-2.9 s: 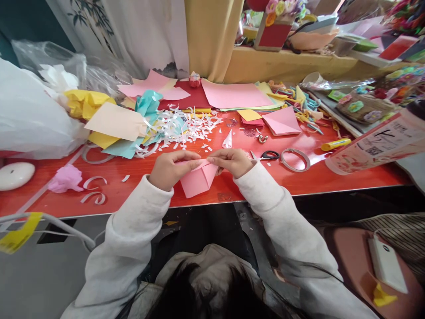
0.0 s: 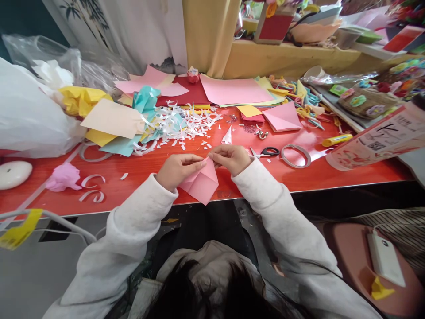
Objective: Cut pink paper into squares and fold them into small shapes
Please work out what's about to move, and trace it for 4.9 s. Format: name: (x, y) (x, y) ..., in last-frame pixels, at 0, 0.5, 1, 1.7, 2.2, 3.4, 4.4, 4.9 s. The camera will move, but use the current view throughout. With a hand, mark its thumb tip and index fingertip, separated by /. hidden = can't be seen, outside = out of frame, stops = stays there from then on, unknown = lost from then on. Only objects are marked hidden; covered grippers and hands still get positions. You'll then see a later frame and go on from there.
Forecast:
folded pink paper square: (202, 181) (203, 182) (207, 177) (207, 174) (207, 177) (212, 177) (211, 176) (213, 162)
left hand: (207, 165)/(208, 163) (209, 164)/(208, 163) (208, 167)/(206, 168) (207, 167)/(205, 169) (208, 172)/(200, 173) (209, 178)/(208, 177) (204, 157)/(200, 154) (195, 151)/(194, 146)
right hand: (208, 155)/(209, 156) (207, 157)/(208, 158) (209, 153)/(209, 154) (207, 160)/(207, 161) (205, 161)/(212, 164) (211, 150)/(211, 155) (209, 160)/(206, 154) (233, 135)/(230, 128)

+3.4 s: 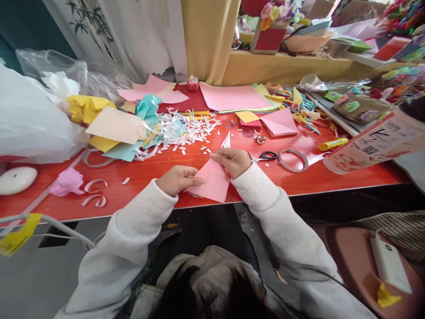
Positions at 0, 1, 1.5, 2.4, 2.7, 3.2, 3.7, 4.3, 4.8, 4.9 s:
folded pink paper square: (212, 181) (211, 181) (212, 167) (218, 154) (217, 155) (218, 158) (220, 159) (220, 159) (216, 157) (215, 156)
left hand: (209, 182)/(208, 181) (204, 162)/(200, 159) (195, 156)/(194, 151) (200, 168)/(197, 155) (199, 167)/(197, 157) (193, 171)/(201, 159) (193, 167)/(200, 170) (195, 169)/(199, 179) (196, 172)/(196, 176) (196, 172)/(197, 177)
right hand: (210, 155)/(211, 160) (208, 165)/(205, 159) (231, 140)/(229, 134) (206, 166)/(204, 171) (204, 168)/(204, 173) (204, 166)/(202, 172) (207, 163)/(206, 173) (205, 164)/(205, 173) (201, 166)/(201, 175) (201, 167)/(201, 174)

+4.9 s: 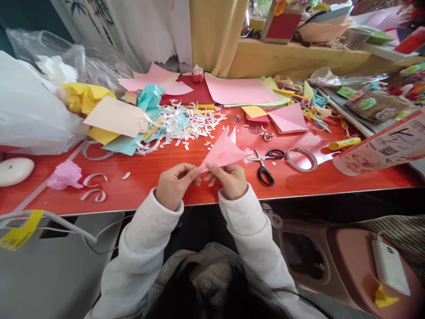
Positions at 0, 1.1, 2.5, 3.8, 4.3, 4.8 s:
folded pink paper square: (222, 152) (190, 153) (194, 182) (264, 186) (227, 187) (222, 177)
left hand: (201, 169)/(201, 174) (201, 167)/(197, 169) (225, 209)/(238, 198) (238, 257)/(249, 266) (233, 177)/(223, 184) (223, 164)/(214, 174)
right hand: (207, 164)/(206, 171) (193, 177)/(196, 182) (224, 204)/(224, 212) (264, 155)/(261, 162) (230, 190)/(241, 194) (247, 187)/(238, 180)

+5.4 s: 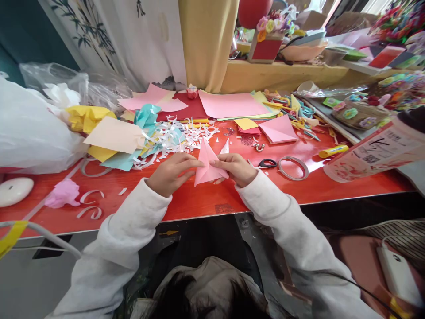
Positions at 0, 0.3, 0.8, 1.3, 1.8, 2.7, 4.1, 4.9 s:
folded pink paper square: (209, 165) (209, 170) (208, 164) (207, 160) (204, 157) (202, 158) (203, 164) (195, 163)
left hand: (194, 171)/(206, 168) (198, 181)/(206, 173) (206, 177)/(205, 173) (207, 170)/(201, 171) (201, 162)/(196, 163) (202, 163)/(194, 167) (207, 169)/(195, 178) (201, 163)/(193, 170)
right hand: (210, 162)/(209, 167) (210, 168)/(206, 167) (207, 173)/(205, 167) (207, 168)/(206, 163) (204, 174)/(201, 161) (205, 171)/(202, 163) (201, 182)/(197, 164) (205, 172)/(203, 149)

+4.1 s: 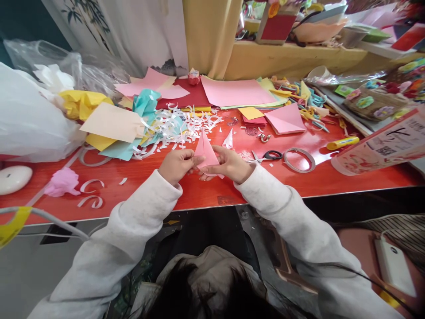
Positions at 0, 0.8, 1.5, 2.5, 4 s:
folded pink paper square: (205, 153) (197, 152) (198, 149) (204, 148) (194, 150)
left hand: (209, 158)/(196, 168) (203, 152)/(195, 160) (203, 155)/(200, 149) (204, 162)/(202, 140) (204, 150)/(198, 154)
right hand: (203, 172)/(199, 153) (207, 162)/(205, 137) (209, 166)/(200, 163) (204, 155)/(208, 155) (191, 164)/(199, 169)

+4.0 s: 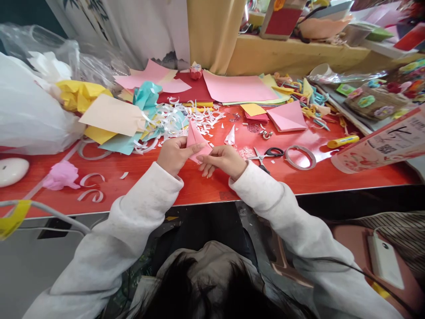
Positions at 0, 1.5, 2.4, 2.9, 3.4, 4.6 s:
folded pink paper square: (198, 144) (194, 145) (199, 148) (206, 156) (209, 157) (209, 159)
left hand: (208, 145)/(201, 149) (201, 144)/(194, 152) (204, 149)/(199, 149) (205, 154)/(202, 148) (204, 156)/(205, 147) (207, 155)/(206, 156)
right hand: (195, 158)/(203, 164) (198, 163)/(205, 163) (206, 151)/(211, 154) (208, 154)/(208, 148) (216, 153)/(211, 149) (209, 152)/(208, 154)

